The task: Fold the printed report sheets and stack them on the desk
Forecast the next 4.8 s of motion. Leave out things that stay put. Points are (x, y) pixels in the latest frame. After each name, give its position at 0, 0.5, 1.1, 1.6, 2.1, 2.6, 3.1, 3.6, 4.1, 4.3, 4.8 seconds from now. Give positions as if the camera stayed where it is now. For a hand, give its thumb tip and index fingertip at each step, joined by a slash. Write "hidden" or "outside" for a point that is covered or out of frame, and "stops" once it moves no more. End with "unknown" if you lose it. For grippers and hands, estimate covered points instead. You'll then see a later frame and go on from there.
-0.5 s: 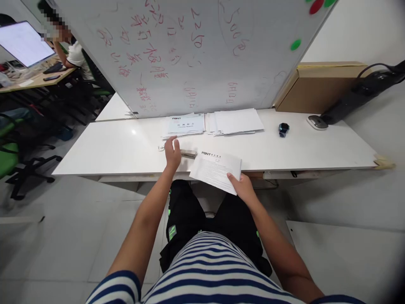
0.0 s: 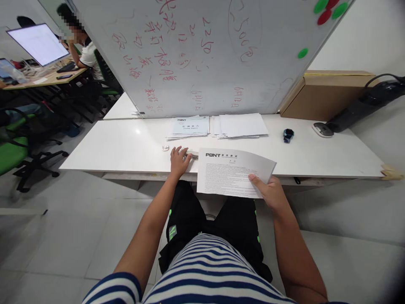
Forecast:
white report with dense text: (233, 173) (231, 173) (200, 119) (189, 126) stops
report with PONY Testing Report cover: hidden hidden hidden hidden hidden (240, 124) (240, 124) (241, 125) (212, 160) (225, 169) (227, 160)
left hand: (190, 155)/(187, 149) (191, 157)/(186, 151) (189, 156)/(186, 151) (190, 155)/(187, 153) (190, 156)/(186, 152) (188, 156)/(184, 151) (185, 155)/(183, 148) (186, 155)/(183, 149) (192, 161)/(201, 167) (204, 163)/(206, 173) (210, 153)/(207, 157)
right hand: (250, 176)/(249, 173) (247, 176)/(245, 173) (210, 119)/(211, 119) (200, 126)/(200, 125) (199, 126)/(200, 122) (229, 133)/(231, 127) (237, 139)/(234, 133) (240, 139)/(238, 137) (221, 171)/(214, 166) (221, 183)/(214, 177) (221, 173)/(217, 167)

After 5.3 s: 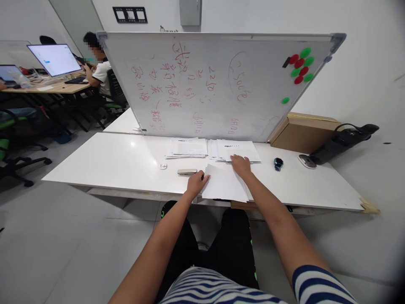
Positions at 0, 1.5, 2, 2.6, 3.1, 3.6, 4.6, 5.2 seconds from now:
white stapler: (187, 172) (187, 172) (187, 172) (187, 172) (187, 172) (187, 172) (187, 172) (192, 179)
report with PONY Testing Report cover: (225, 182) (231, 188) (224, 189) (232, 203) (220, 180) (218, 183) (224, 199) (220, 209)
left hand: (208, 176)/(203, 179) (207, 175)/(203, 180) (209, 180)/(204, 182) (212, 208)/(212, 210) (203, 182)/(204, 179) (204, 181)/(204, 180) (208, 186)/(209, 186) (194, 176)/(195, 178)
right hand: (233, 162)/(230, 158) (246, 197)/(247, 195) (236, 198)/(235, 203) (258, 196)/(263, 196) (234, 184)/(236, 182) (230, 186)/(230, 184) (234, 208)/(235, 206) (229, 217)/(229, 213)

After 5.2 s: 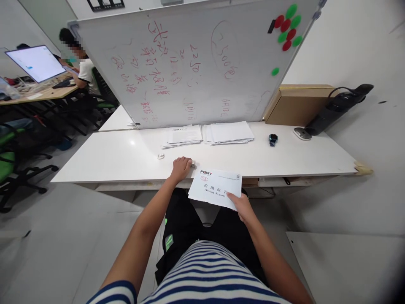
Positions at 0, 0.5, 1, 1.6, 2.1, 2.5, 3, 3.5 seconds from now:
report with PONY Testing Report cover: (216, 187) (214, 187) (224, 174) (226, 158) (223, 177) (216, 185) (213, 183) (213, 183)
left hand: (190, 161)/(192, 163) (183, 164)/(185, 166) (207, 178)/(208, 174) (213, 163)/(214, 160) (213, 182)/(212, 173) (191, 152)/(193, 152) (197, 153)/(194, 150) (198, 153)/(195, 150)
right hand: (226, 193)/(227, 190) (222, 192)/(222, 189) (233, 182)/(234, 176) (235, 165)/(235, 163) (233, 187)/(234, 184) (224, 193)/(224, 193) (221, 190)/(221, 190) (221, 191)/(221, 191)

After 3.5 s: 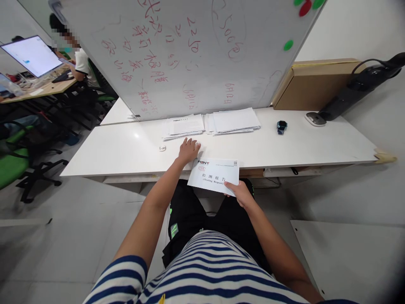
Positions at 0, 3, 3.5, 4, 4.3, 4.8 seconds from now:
report with PONY Testing Report cover: (215, 175) (249, 171) (246, 179) (247, 179) (246, 179) (242, 179)
right hand: (223, 182)/(224, 182) (257, 184)/(260, 177) (257, 191)/(257, 182) (257, 193)/(257, 183) (257, 192)/(255, 182) (255, 192)/(253, 182)

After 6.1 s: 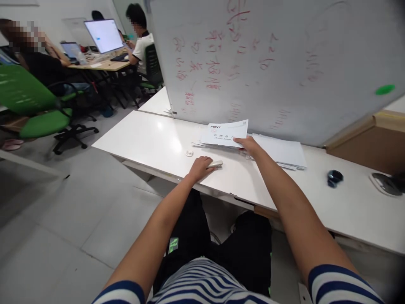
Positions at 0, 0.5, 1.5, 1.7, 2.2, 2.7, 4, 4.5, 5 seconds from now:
report sheets with printed tables: (280, 151) (280, 151) (278, 144) (289, 142) (293, 192) (268, 221) (275, 237) (265, 242) (268, 190)
left hand: (217, 168)/(214, 163) (214, 164)/(212, 161) (214, 164)/(212, 161) (216, 165)/(213, 161) (238, 178)/(233, 161) (236, 187)/(230, 191) (241, 198)/(230, 204) (244, 209)/(240, 213) (242, 179)/(234, 176)
right hand: (233, 139)/(235, 137) (255, 149)/(260, 142) (281, 150)/(282, 153) (292, 150)/(298, 149) (328, 203)/(334, 188) (312, 221)/(305, 205) (319, 228)/(316, 221) (301, 226)/(288, 215) (283, 210)/(279, 191)

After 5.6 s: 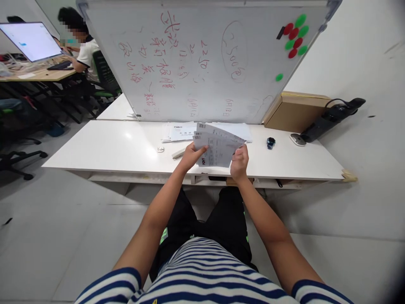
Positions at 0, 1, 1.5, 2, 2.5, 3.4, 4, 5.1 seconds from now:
white stapler: (179, 154) (179, 154) (179, 154) (179, 154) (179, 154) (179, 154) (179, 154) (186, 159)
report sheets with printed tables: (217, 145) (218, 142) (212, 151) (214, 152) (215, 149) (215, 152) (223, 167) (210, 177)
left hand: (208, 148)/(207, 143) (209, 153)/(209, 150) (208, 154)/(204, 148) (209, 151)/(201, 142) (207, 152)/(206, 149) (209, 157)/(210, 156) (207, 163)/(204, 157) (191, 153)/(188, 160)

